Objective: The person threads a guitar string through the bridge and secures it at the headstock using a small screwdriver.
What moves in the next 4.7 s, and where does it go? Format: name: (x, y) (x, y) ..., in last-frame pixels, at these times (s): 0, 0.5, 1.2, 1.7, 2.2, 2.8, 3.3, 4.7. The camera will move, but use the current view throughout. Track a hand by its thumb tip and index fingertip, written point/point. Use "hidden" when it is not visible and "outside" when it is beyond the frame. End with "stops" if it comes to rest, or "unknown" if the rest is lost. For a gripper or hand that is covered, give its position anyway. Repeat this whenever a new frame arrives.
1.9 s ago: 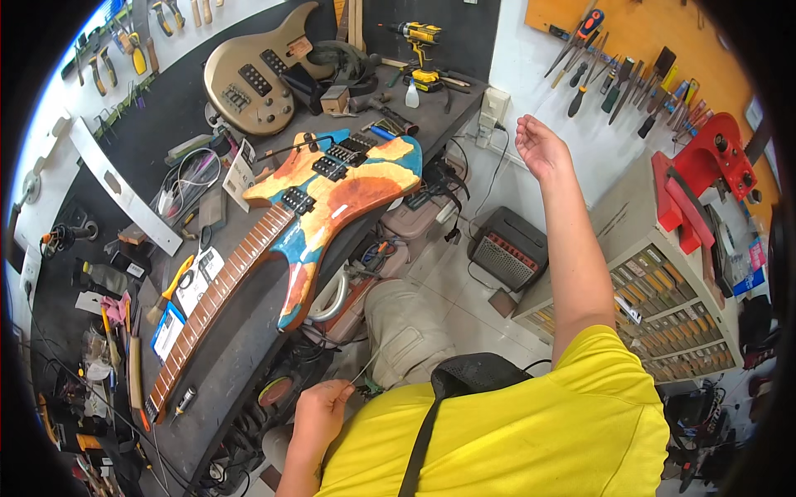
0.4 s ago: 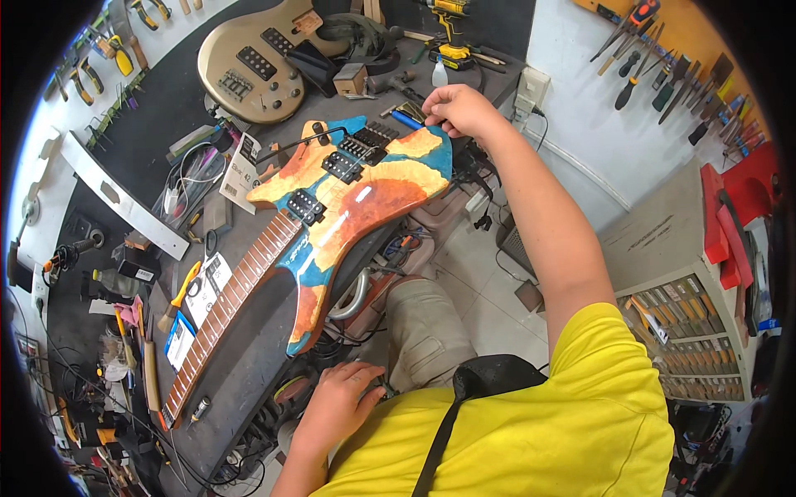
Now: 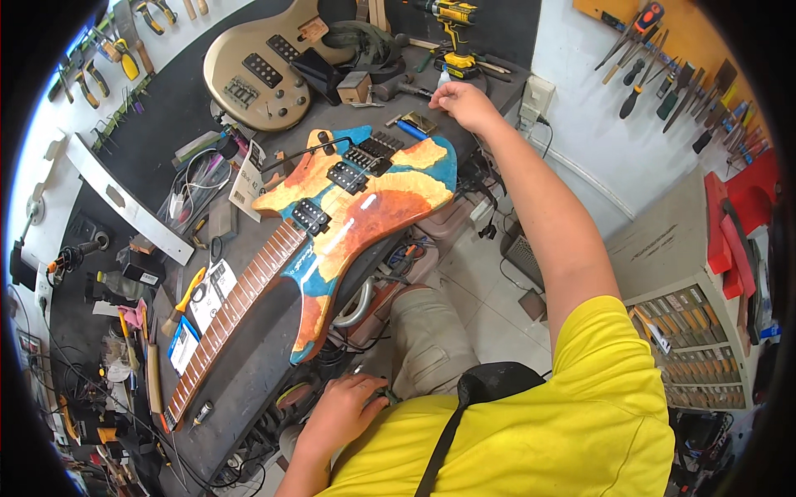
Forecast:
thin metal guitar string: (404, 129) (377, 165) stops
right hand: (435, 97)/(430, 98) (419, 125)/(411, 124) (422, 126)/(414, 124) (417, 129)/(409, 129) (407, 136)/(401, 137) stops

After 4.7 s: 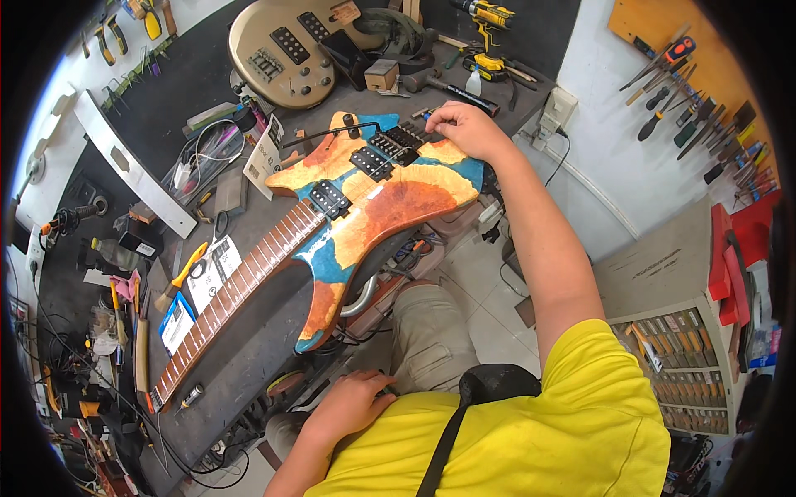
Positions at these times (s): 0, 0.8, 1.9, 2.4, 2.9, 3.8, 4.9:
thin metal guitar string: (396, 157) (394, 157) (352, 211) (396, 207) (335, 256) (336, 247) (318, 253)
right hand: (434, 126)/(427, 127) (427, 131)/(427, 126) (443, 134)/(438, 131) (463, 127)/(457, 127) (460, 129)/(454, 130) (454, 132)/(448, 130) (451, 141)/(441, 137)

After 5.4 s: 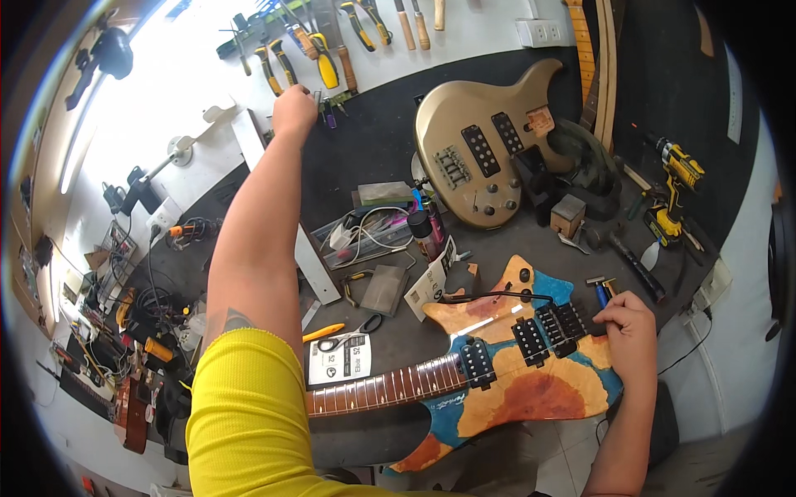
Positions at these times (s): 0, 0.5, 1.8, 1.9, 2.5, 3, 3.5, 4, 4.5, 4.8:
thin metal guitar string: (442, 391) (465, 379) (515, 353) (515, 353) (515, 353) (558, 336) (494, 362) (488, 365) stops
left hand: (307, 91)/(305, 90) (294, 77)/(288, 77) (552, 303)/(551, 307) (552, 303)/(551, 307) (551, 301)/(549, 311) (545, 300)/(537, 311) (549, 295)/(555, 296) (539, 294)/(556, 299) stops

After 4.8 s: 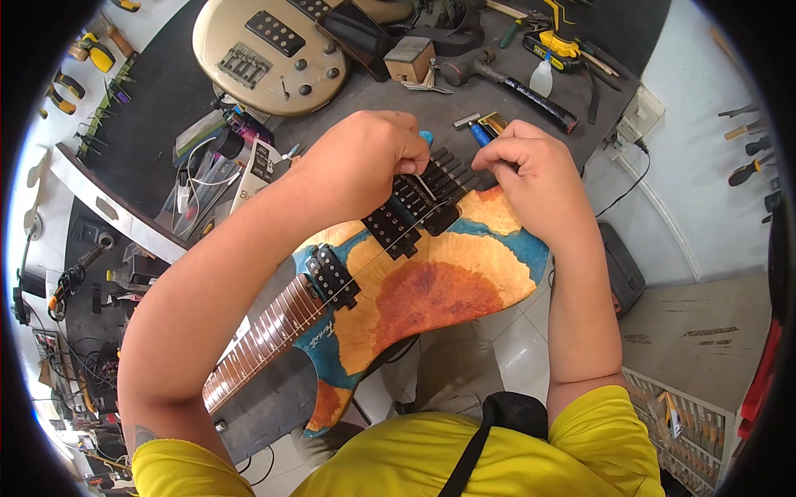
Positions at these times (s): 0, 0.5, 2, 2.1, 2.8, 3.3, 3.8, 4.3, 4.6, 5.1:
thin metal guitar string: (361, 270) (363, 270) (447, 189) (427, 206) (303, 328) (237, 372) (197, 414) (172, 441) (178, 463) (211, 439)
small metal hex key: (423, 185) (426, 187) (339, 116) (339, 116) hidden hidden hidden hidden hidden hidden
left hand: (390, 160)/(409, 160) (402, 160)/(412, 160) (381, 211)/(377, 211) (353, 232)/(349, 232) (184, 440)/(179, 440) (174, 459)/(177, 464) (188, 481)/(191, 483) (184, 478)/(187, 479) (197, 494)/(200, 495) outside
right hand: (493, 159)/(483, 158) (496, 163)/(484, 158) (498, 157)/(483, 137) (514, 150)/(500, 134) (566, 143)/(559, 125) (299, 315)/(291, 308) (216, 389)/(212, 385) (181, 412)/(182, 407) (174, 442)/(174, 436) (216, 489)/(216, 487)

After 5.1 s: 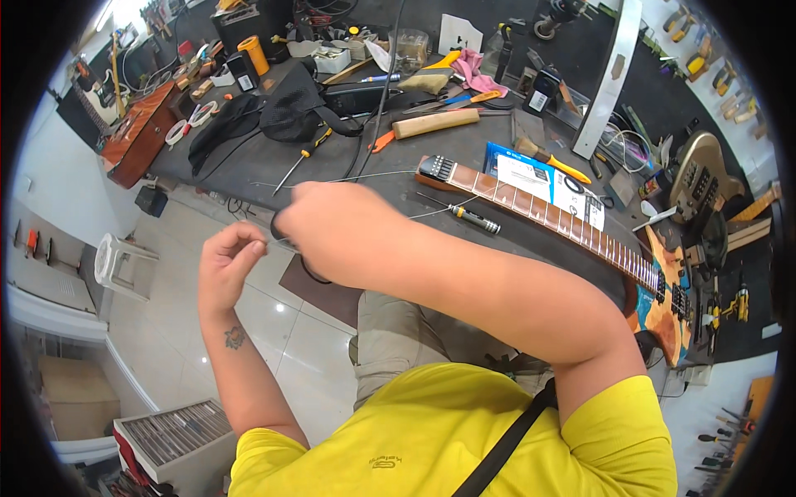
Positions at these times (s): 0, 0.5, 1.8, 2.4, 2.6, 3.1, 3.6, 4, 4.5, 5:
thin metal guitar string: (435, 211) (455, 184) (455, 208) (452, 211) (449, 211) (448, 210) (442, 204) (446, 203) (449, 198) (523, 190)
left hand: (263, 242)/(263, 242) (402, 177)/(404, 172) (414, 212)/(419, 172) (409, 220)/(412, 175) (409, 220)/(411, 174) (412, 217)/(414, 173) (414, 218)/(414, 174) (416, 210)/(419, 172) (420, 205)/(423, 169) (433, 232)/(450, 218)
right hand: (318, 239)/(316, 236) (489, 186)/(486, 180) (480, 221)/(474, 204) (475, 229)/(468, 208) (470, 231)/(465, 210) (468, 230)/(465, 212) (465, 221)/(464, 211) (468, 214)/(458, 200) (467, 204)/(457, 196) (462, 201)/(450, 193)

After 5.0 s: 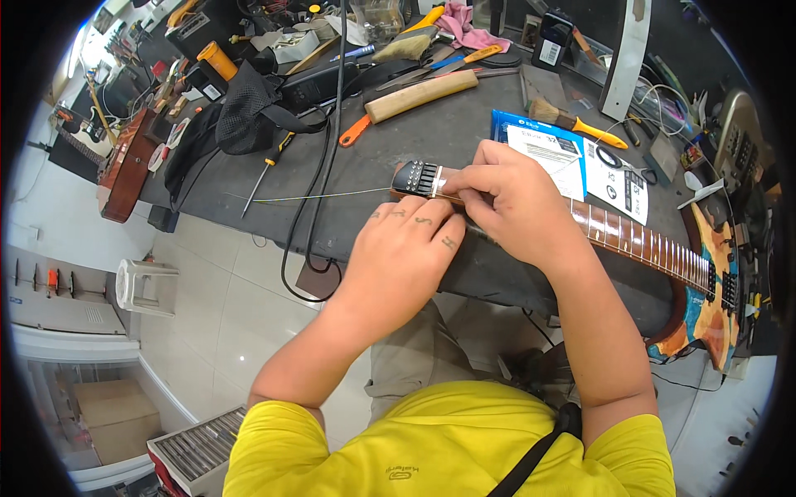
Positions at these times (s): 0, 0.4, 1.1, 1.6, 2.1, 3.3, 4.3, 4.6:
small silver screwdriver with yellow band: (464, 227) (470, 230) (349, 113) (370, 121) (383, 127) (363, 119) (377, 135) (386, 130)
left hand: (432, 239)/(451, 219) (425, 244)/(446, 219) (395, 151)/(386, 133) (405, 162)/(393, 144) (418, 166)/(400, 141) (412, 164)/(390, 138) (351, 156)/(343, 138) (385, 169)/(396, 158)

